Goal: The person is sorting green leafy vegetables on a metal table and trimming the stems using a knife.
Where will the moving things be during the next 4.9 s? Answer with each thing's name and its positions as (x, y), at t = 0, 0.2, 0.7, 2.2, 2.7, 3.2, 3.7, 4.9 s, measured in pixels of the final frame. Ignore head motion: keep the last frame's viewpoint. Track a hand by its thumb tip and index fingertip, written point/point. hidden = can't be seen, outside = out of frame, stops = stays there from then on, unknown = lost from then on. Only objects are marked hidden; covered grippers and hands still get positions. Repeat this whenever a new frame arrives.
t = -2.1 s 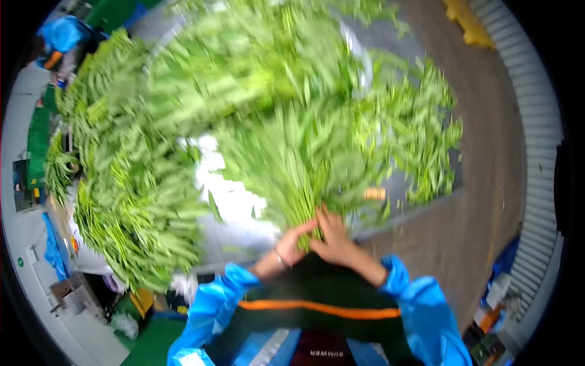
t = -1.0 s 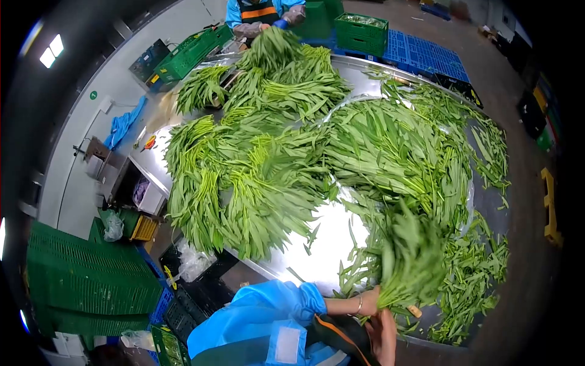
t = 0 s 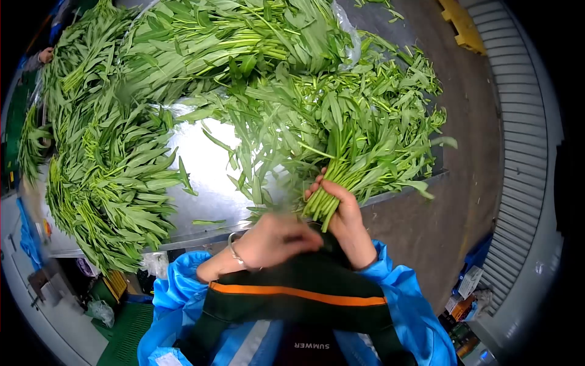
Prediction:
bunch of water spinach: (356, 160) (345, 159) (358, 162) (227, 152) (38, 142) (94, 93) (79, 90) hidden
knife with wooden handle: (345, 168) (345, 168) (345, 168) (345, 168) (345, 168) (345, 168) (345, 168) (441, 144)
pile of loose leaves and stem trimmings: (370, 114) (370, 114) (370, 114) (370, 114) (370, 114) (370, 114) (370, 114) (425, 99)
left hand: (303, 245)/(315, 232) (300, 171)/(306, 143) (303, 221)/(304, 205) (247, 297)/(227, 321) (15, 131)/(18, 126) (69, 106)/(80, 111) (146, 136)/(133, 118) (422, 119)/(431, 84)
right hand: (324, 183)/(322, 170) (331, 199)/(321, 176) (344, 210)/(332, 184) (334, 187)/(326, 187) (147, 152)/(169, 123) (99, 204)/(90, 187) (113, 297)/(78, 275) (438, 139)/(437, 142)

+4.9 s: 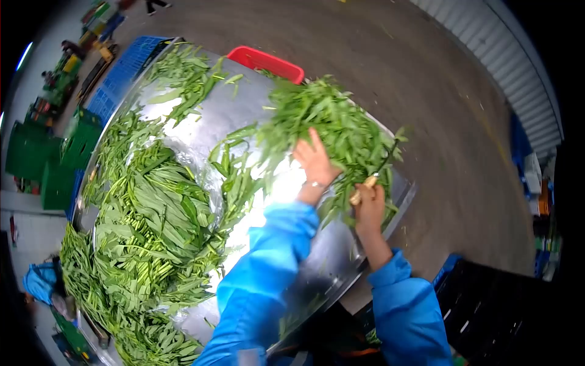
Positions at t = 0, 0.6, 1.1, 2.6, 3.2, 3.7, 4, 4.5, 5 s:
bunch of water spinach: hidden hidden (130, 271) hidden (201, 359) outside (203, 351) outside (206, 363)
knife with wooden handle: (377, 174) (295, 250) (303, 245) outside outside (290, 266) (300, 245) (180, 365) (214, 338)
pile of loose leaves and stem trimmings: (329, 133) (329, 154) stops
left hand: (336, 168)/(308, 129) (192, 285)/(183, 273) (162, 286)/(134, 262) unknown
right hand: (361, 185)/(365, 186) (314, 264)/(313, 246) (319, 264)/(320, 247) (141, 311)/(122, 281) outside/(187, 353) (309, 284)/(308, 268) (316, 259)/(317, 250) (213, 360)/(204, 353) (236, 337)/(247, 334)

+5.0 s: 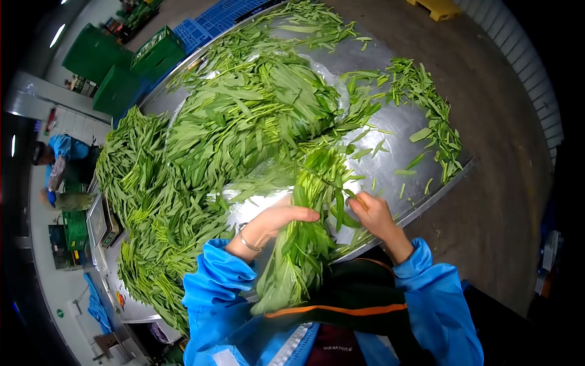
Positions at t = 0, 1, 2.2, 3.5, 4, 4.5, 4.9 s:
bunch of water spinach: (303, 229) (277, 200) (307, 159) (329, 170) (332, 182) (341, 185) (345, 174)
left hand: (314, 217)/(324, 198) (266, 186)/(264, 148) (246, 160)/(241, 153) (298, 187)/(296, 173) (287, 169)/(276, 159) (247, 163)/(258, 169) (263, 170)/(261, 166)
right hand: (349, 203)/(358, 204) (359, 189)/(365, 166) (331, 201)/(335, 152) (398, 180)/(347, 150) (396, 193)/(350, 173) (395, 196)/(370, 153) (385, 196)/(380, 148)

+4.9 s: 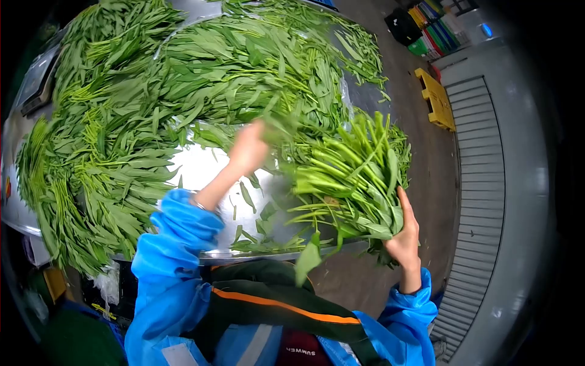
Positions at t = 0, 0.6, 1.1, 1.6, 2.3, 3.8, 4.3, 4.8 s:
bunch of water spinach: (356, 188) (363, 205) (357, 205) (375, 212) (371, 237) (374, 222) (374, 204) (372, 196)
left hand: (274, 134)/(270, 128) (312, 174)/(312, 116) (338, 175)/(327, 143) (335, 185)/(329, 175) (289, 97)/(287, 69) (322, 212)/(366, 129) (283, 112)/(296, 105) (336, 173)/(349, 145)
right hand: (378, 222)/(400, 187) (373, 245)/(372, 216) (364, 251)/(358, 229) (372, 250)/(367, 225) (393, 254)/(383, 228) (404, 244)/(414, 238) (403, 233)/(407, 224) (400, 225)/(402, 209)

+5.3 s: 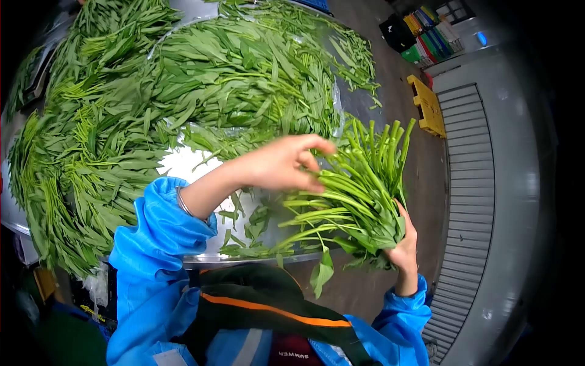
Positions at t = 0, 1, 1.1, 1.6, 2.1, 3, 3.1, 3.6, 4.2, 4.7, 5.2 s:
bunch of water spinach: (361, 201) (409, 218) (410, 210) (413, 241) (371, 199) (365, 204) (368, 202) (371, 194) (360, 204) (367, 216) (376, 223)
left hand: (319, 186)/(327, 157) (293, 107)/(299, 107) (329, 207)/(341, 181) (282, 117)/(289, 120) (313, 178)/(316, 163) (261, 92)/(258, 85) (283, 115)/(279, 97) (325, 177)/(328, 155) (313, 170)/(322, 161) (252, 98)/(253, 87) (290, 137)/(293, 126)
right hand: (376, 231)/(392, 201) (375, 216)/(386, 183) (374, 214)/(385, 180) (380, 244)/(390, 208) (389, 233)/(407, 201) (384, 237)/(398, 210) (383, 236)/(398, 208) (376, 234)/(397, 205) (375, 248)/(393, 209) (383, 263)/(391, 220) (387, 254)/(405, 224)

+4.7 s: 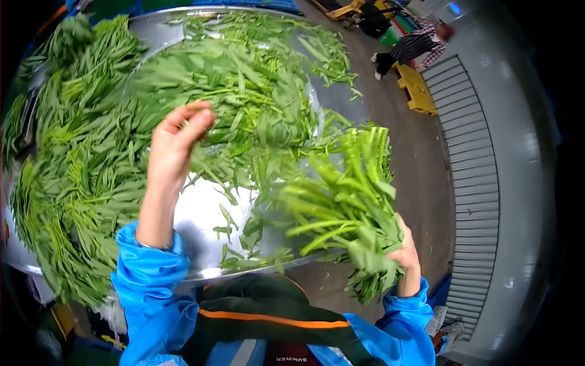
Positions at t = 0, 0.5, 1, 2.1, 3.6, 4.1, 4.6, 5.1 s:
bunch of water spinach: (352, 210) (363, 216) (370, 215) (335, 233) (337, 228) (361, 222) (350, 217) (275, 216)
left hand: (208, 119)/(208, 108) (248, 149)/(250, 137) (233, 162)/(235, 154) (265, 184)/(271, 178) (292, 204)/(293, 186) (299, 197)/(322, 162) (276, 234)/(295, 152) (263, 253)/(268, 253)
right hand: (376, 256)/(379, 211) (379, 246)/(394, 212) (380, 247)/(400, 222) (368, 252)/(375, 247) (372, 244)/(369, 235) (388, 241)/(383, 232) (373, 233)/(369, 224) (334, 204)/(341, 167)

